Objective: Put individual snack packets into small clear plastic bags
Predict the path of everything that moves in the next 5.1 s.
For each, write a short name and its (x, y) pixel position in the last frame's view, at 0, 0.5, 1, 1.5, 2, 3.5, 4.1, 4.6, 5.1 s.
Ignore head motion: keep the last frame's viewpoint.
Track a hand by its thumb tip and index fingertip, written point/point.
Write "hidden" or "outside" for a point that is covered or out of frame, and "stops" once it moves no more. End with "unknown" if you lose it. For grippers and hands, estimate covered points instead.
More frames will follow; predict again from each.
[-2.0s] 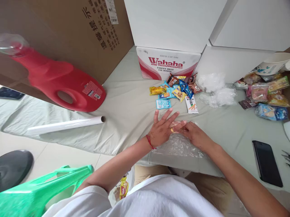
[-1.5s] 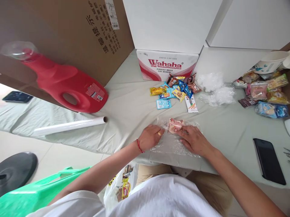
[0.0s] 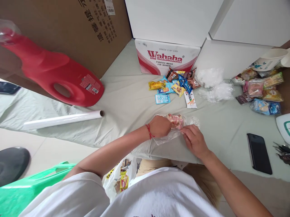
red and pink snack packet: (176, 121) (171, 119) (169, 119) (171, 117) (176, 119) (167, 121) (167, 121) (170, 118) (174, 120)
clear plastic wrap: (174, 128) (167, 124) (166, 119) (165, 116) (171, 118) (168, 120) (165, 121) (170, 118) (174, 120)
left hand: (168, 127)/(173, 128) (157, 129)/(167, 122) (157, 111)/(154, 118) (171, 128)/(175, 128) (172, 125)/(177, 119) (166, 127)/(170, 115) (166, 122)/(161, 124) (172, 129)/(174, 122) (176, 130)/(174, 117)
right hand: (183, 133)/(178, 132) (178, 118)/(175, 119) (178, 118)/(175, 120) (177, 118)/(176, 120) (185, 112)/(184, 112) (168, 123)/(165, 120) (165, 124)/(162, 125) (176, 123)/(171, 116) (180, 129)/(176, 115)

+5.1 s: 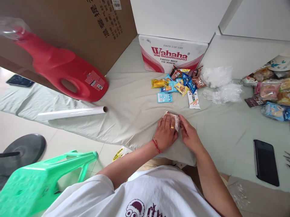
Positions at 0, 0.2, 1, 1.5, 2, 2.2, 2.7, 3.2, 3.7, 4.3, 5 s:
red and pink snack packet: (174, 121) (172, 120) (225, 128) (257, 108) stops
clear plastic wrap: (174, 121) (172, 120) (224, 128) (257, 108) stops
brown snack packet with barcode: (198, 83) (198, 83) (198, 83) (198, 83) (198, 83) (198, 83) (197, 82) (201, 99) (187, 113) (190, 120) (189, 106)
clear plastic wrap: hidden hidden hidden hidden hidden hidden hidden (202, 88) (202, 88) (208, 93) (174, 107)
left hand: (176, 131)/(174, 118) (172, 122)/(174, 116) (189, 117)/(186, 116) (190, 119)/(188, 118) (188, 120)/(187, 117) (183, 120)/(183, 118) (181, 119)/(187, 117) (178, 102)/(186, 107) (186, 111)/(190, 109) (191, 117)/(186, 117) (183, 112)/(184, 108)
right hand: (179, 130)/(177, 115) (181, 128)/(180, 115) (227, 128)/(229, 128) (262, 104)/(267, 106) unknown

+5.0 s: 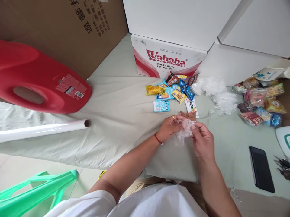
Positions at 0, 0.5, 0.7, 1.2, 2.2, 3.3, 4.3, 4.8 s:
clear plastic wrap: (186, 130) (191, 139) (187, 135) (190, 134) (194, 164) (183, 166) (185, 160) (180, 163)
left hand: (187, 126)/(186, 119) (185, 119)/(181, 121) (186, 119)/(180, 122) (174, 108)/(170, 112) (167, 113)/(163, 118) (156, 166)/(161, 160) (162, 137)/(162, 125) (161, 139)/(163, 126)
right hand: (192, 127)/(191, 126) (204, 130)/(203, 130) (203, 133)/(213, 120) (201, 144)/(198, 141) (203, 142)/(199, 142) (205, 137)/(203, 137) (209, 150)/(206, 145) (191, 125)/(190, 112)

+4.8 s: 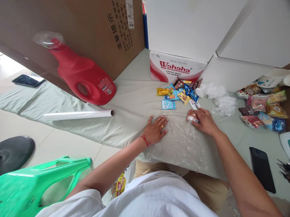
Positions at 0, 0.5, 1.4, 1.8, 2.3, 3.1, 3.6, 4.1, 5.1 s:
brown snack packet with barcode: (193, 117) (229, 124) (177, 137) (177, 137) (177, 137) (176, 138) (173, 137) (173, 137) (171, 134)
clear plastic wrap: (181, 142) (181, 142) (181, 142) (180, 144) (176, 146) (174, 142) (169, 138) (174, 136) (165, 134)
left hand: (167, 131)/(169, 121) (169, 134)/(170, 122) (166, 119)/(171, 107) (162, 122)/(167, 122) (152, 147)/(159, 146) (165, 141)/(169, 145) (159, 135)/(157, 140) (147, 127)/(147, 122) (171, 147)/(178, 148)
right hand: (193, 122)/(193, 112) (222, 126)/(227, 118) (188, 121)/(188, 110) (193, 127)/(188, 127) (191, 168)/(186, 157) (177, 131)/(175, 133) (176, 131)/(174, 134) (191, 135)/(191, 124) (171, 132)/(170, 131)

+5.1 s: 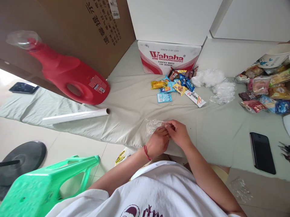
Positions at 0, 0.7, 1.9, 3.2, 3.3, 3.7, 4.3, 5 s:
brown snack packet with barcode: (167, 126) (167, 128) (170, 126) hidden hidden (258, 109) stops
clear plastic wrap: (158, 126) (161, 128) (171, 127) hidden hidden (258, 109) stops
clear plastic wrap: (198, 80) (198, 80) (198, 80) (198, 80) (198, 80) (196, 81) (182, 104) (178, 104)
left hand: (168, 139)/(176, 139) (151, 128)/(149, 129) (169, 129)/(171, 122) (176, 106)/(180, 101) (175, 109)/(175, 104) (173, 109)/(167, 111) (178, 101)/(179, 99) (175, 101)/(172, 101)
right hand: (167, 124)/(166, 123) (164, 133)/(158, 130) (180, 129)/(180, 122) unknown

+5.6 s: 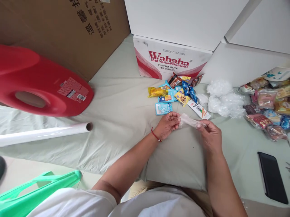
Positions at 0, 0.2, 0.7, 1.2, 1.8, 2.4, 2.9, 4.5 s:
clear plastic wrap: (189, 122) (195, 125) (200, 117) (202, 118) (186, 124) (186, 130) (191, 128) (199, 137)
bowl of colorful snack packets: hidden hidden hidden hidden hidden hidden (126, 36) (117, 75)
left hand: (183, 119)/(179, 117) (185, 124)/(181, 119) (182, 125)/(179, 123) (183, 118)/(178, 110) (183, 124)/(181, 120) (185, 126)/(179, 122) (181, 119)/(176, 115) (116, 92)/(119, 94)
right hand: (196, 124)/(197, 123) (207, 122)/(207, 123) (218, 120)/(219, 121) (214, 125)/(213, 121) (203, 122)/(200, 122) (202, 124)/(203, 124) (225, 121)/(228, 119) (200, 151)/(196, 148)

